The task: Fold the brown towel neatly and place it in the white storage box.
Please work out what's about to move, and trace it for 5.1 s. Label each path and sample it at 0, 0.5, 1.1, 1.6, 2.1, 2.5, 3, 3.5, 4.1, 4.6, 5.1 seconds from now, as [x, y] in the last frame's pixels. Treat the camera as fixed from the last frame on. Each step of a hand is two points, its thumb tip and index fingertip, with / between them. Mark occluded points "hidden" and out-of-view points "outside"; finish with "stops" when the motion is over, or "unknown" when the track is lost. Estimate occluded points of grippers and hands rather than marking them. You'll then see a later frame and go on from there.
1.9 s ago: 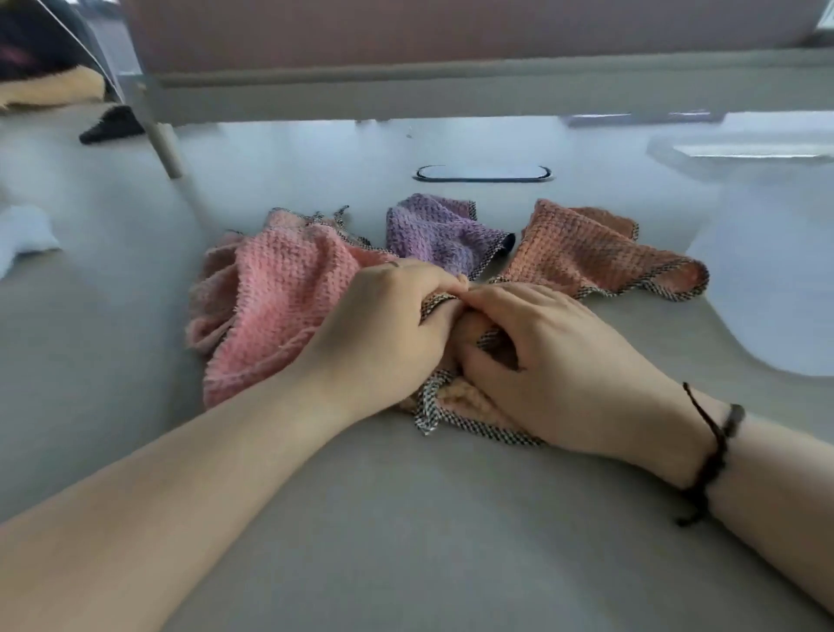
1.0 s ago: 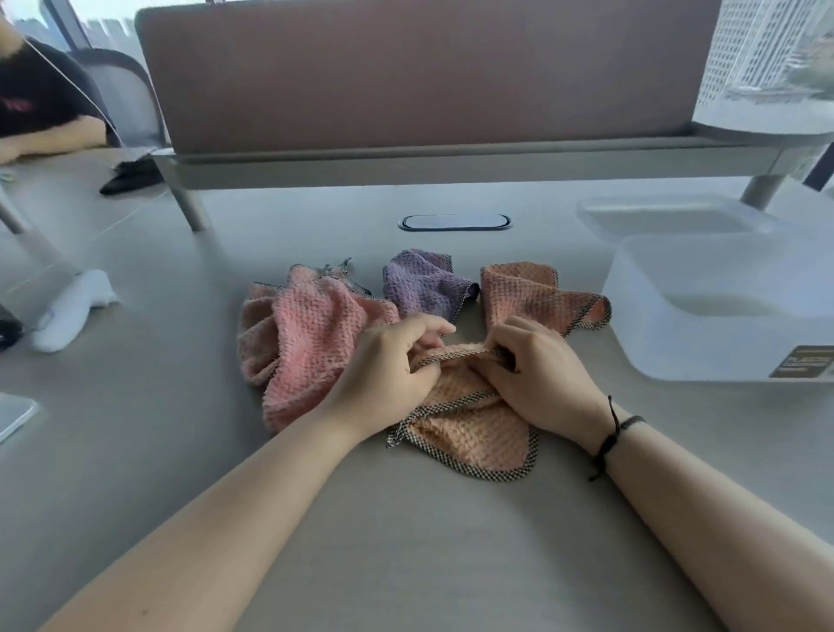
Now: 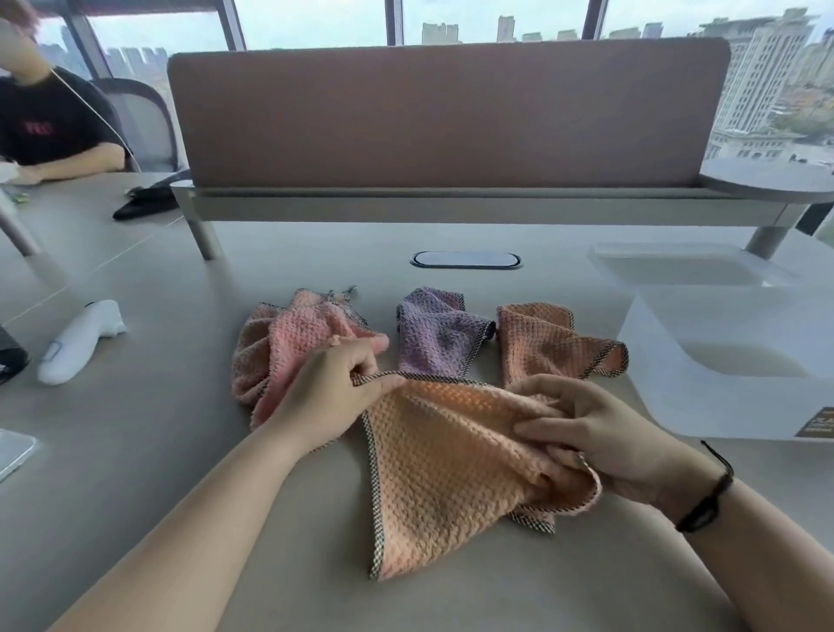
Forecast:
light orange-brown towel: [456, 463] [461, 428] [475, 505] [483, 499] [486, 488] [477, 482] [476, 467] [471, 480] [468, 476] [475, 474] [467, 462]
purple towel: [439, 334] [439, 334] [439, 334] [439, 334] [433, 319] [404, 313] stops
left hand: [401, 382]/[361, 387] [416, 392]/[414, 364] [426, 395]/[415, 394] [398, 384]/[390, 385] [442, 389]/[434, 397] [398, 370]/[390, 366] [384, 364]/[385, 354] [380, 395]/[372, 391] [372, 402]/[395, 400] [408, 412]/[411, 394] [409, 406]/[407, 375]
right hand: [515, 434]/[499, 409] [540, 368]/[525, 374] [516, 422]/[517, 409] [542, 383]/[525, 376] [535, 390]/[535, 387] [547, 385]/[539, 376] [557, 367]/[551, 359] [543, 412]/[575, 423] [540, 429]/[542, 423] [539, 408]/[535, 401] [518, 430]/[504, 402]

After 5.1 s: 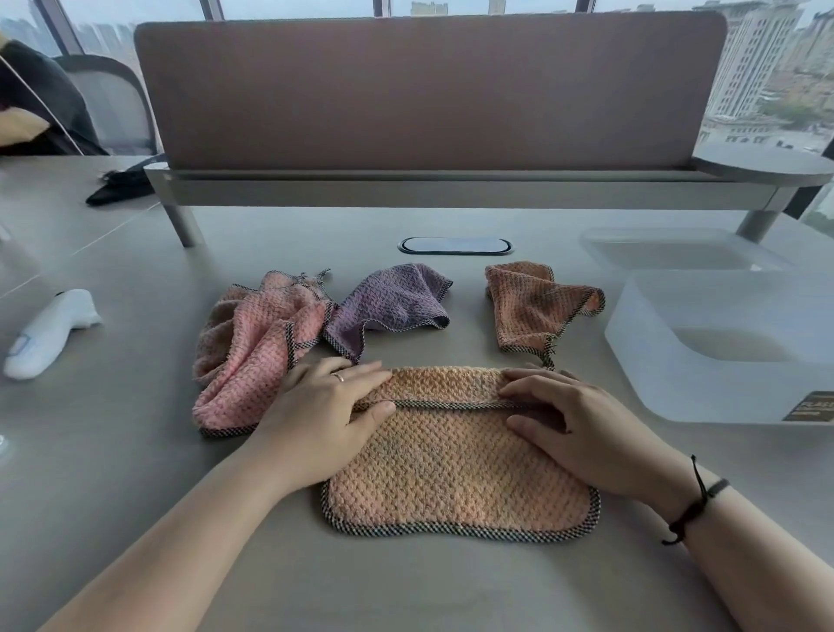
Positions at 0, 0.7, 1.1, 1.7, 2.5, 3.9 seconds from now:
light orange-brown towel: [456, 453] [450, 445] [453, 421] [461, 422] [449, 427] [463, 494]
left hand: [396, 398]/[395, 365] [429, 476]/[403, 459] [439, 506]/[445, 473] [384, 407]/[393, 393] [378, 430]/[386, 421] [461, 487]/[458, 386]
right hand: [508, 420]/[494, 391] [467, 557]/[483, 500] [451, 486]/[482, 487] [519, 409]/[518, 401] [519, 456]/[503, 433] [466, 495]/[451, 408]

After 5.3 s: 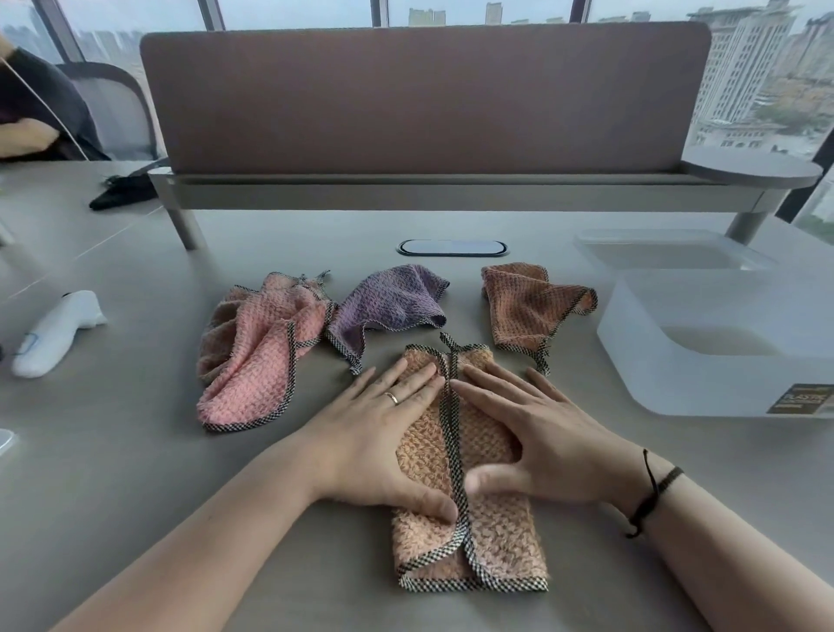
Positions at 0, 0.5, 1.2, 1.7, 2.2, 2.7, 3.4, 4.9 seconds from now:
light orange-brown towel: [459, 469] [450, 455] [447, 423] [450, 415] [450, 416] [448, 414] [448, 410] [450, 420]
left hand: [452, 513]/[444, 367] [433, 549]/[454, 398] [445, 541]/[429, 468] [422, 450]/[434, 412] [429, 444]/[435, 415] [436, 442]/[441, 406] [444, 497]/[439, 440] [422, 423]/[413, 406]
right hand: [463, 479]/[448, 369] [508, 559]/[436, 440] [492, 463]/[500, 458] [480, 430]/[506, 443] [472, 443]/[483, 441] [472, 453]/[488, 419] [471, 470]/[473, 435] [476, 425]/[494, 401]

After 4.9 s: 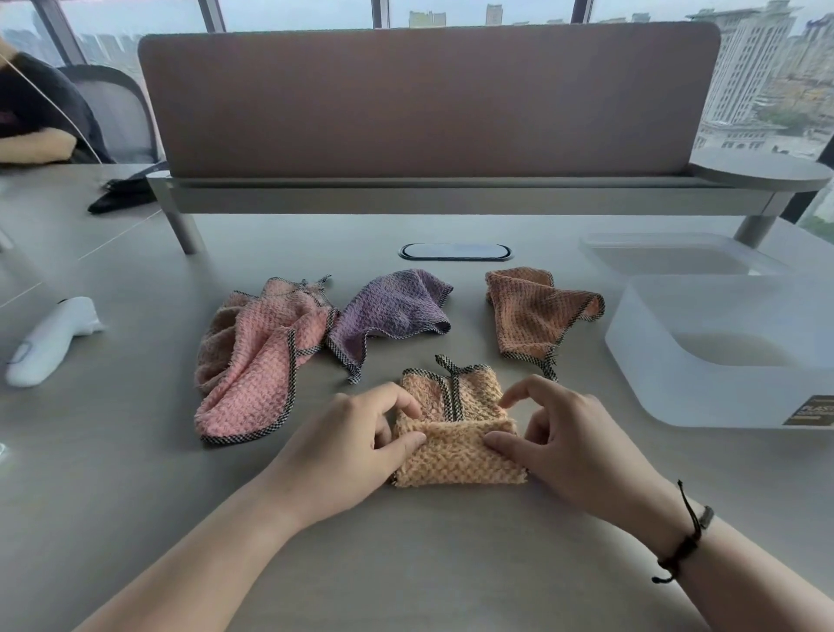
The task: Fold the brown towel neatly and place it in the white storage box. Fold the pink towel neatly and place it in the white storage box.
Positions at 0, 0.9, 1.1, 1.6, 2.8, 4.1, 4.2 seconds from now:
light orange-brown towel: [456, 433] [455, 424] [457, 417] [453, 410] [662, 304] [673, 336] [674, 338]
left hand: [427, 436]/[417, 419] [416, 468]/[447, 424] [421, 438]/[429, 410] [425, 397]/[403, 387] [691, 261]/[646, 220] [524, 354]/[525, 352] [511, 348]/[513, 346]
right hand: [482, 438]/[501, 413] [483, 458]/[466, 408] [482, 466]/[468, 396] [475, 396]/[488, 371] [664, 283]/[677, 300] [610, 299]/[619, 292] [550, 358]/[542, 326]

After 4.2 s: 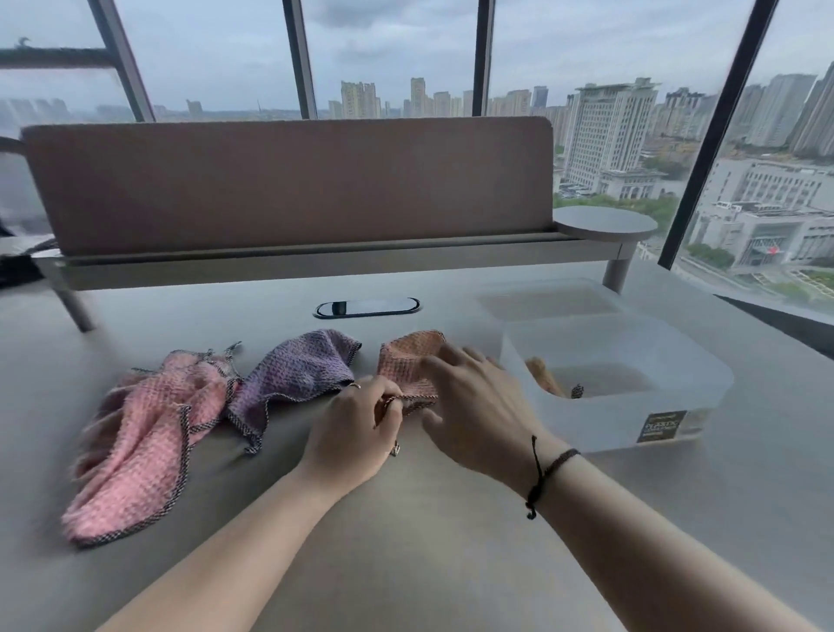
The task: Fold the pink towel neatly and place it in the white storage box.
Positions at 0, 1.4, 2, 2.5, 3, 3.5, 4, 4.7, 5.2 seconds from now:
salmon pink-brown towel: [408, 367] [371, 540] [352, 523] [352, 540] [352, 541] [341, 544] [345, 516] [338, 483] [339, 479]
left hand: [398, 402]/[401, 399] [281, 439]/[272, 422] [251, 417]/[241, 402] [269, 455]/[261, 455] [273, 460]/[262, 470] [320, 483]/[321, 448] [356, 517]/[353, 431] [326, 556]/[334, 539] [294, 507]/[316, 475]
right hand: [426, 409]/[418, 379] [415, 408]/[410, 415] [418, 410]/[418, 416] [420, 466]/[433, 459] [424, 475]/[430, 469] [355, 470]/[366, 442] [334, 513]/[345, 423] [341, 567]/[364, 552] [341, 578]/[349, 507]

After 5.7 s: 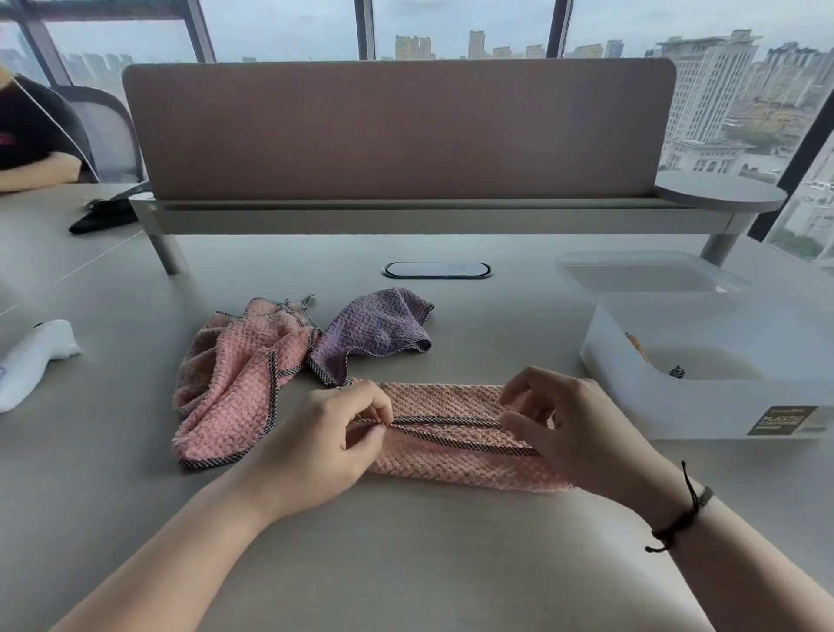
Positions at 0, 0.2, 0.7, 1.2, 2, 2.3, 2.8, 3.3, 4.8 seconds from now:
salmon pink-brown towel: [447, 437] [442, 436] [444, 437] [441, 432] [465, 505] [464, 501] [463, 478] [462, 470] [456, 442]
left hand: [382, 434]/[388, 428] [378, 418]/[377, 421] [374, 427]/[363, 421] [376, 424]/[368, 410] [454, 476]/[437, 399] [450, 522]/[442, 401] [455, 546]/[453, 414] [446, 549]/[452, 413] [441, 494]/[449, 469]
right hand: [498, 420]/[504, 411] [478, 457]/[492, 423] [496, 468]/[547, 447] [512, 458]/[545, 441] [450, 487]/[457, 476] [445, 515]/[439, 408] [461, 463]/[454, 383] [533, 516]/[470, 479] [481, 493]/[488, 478]

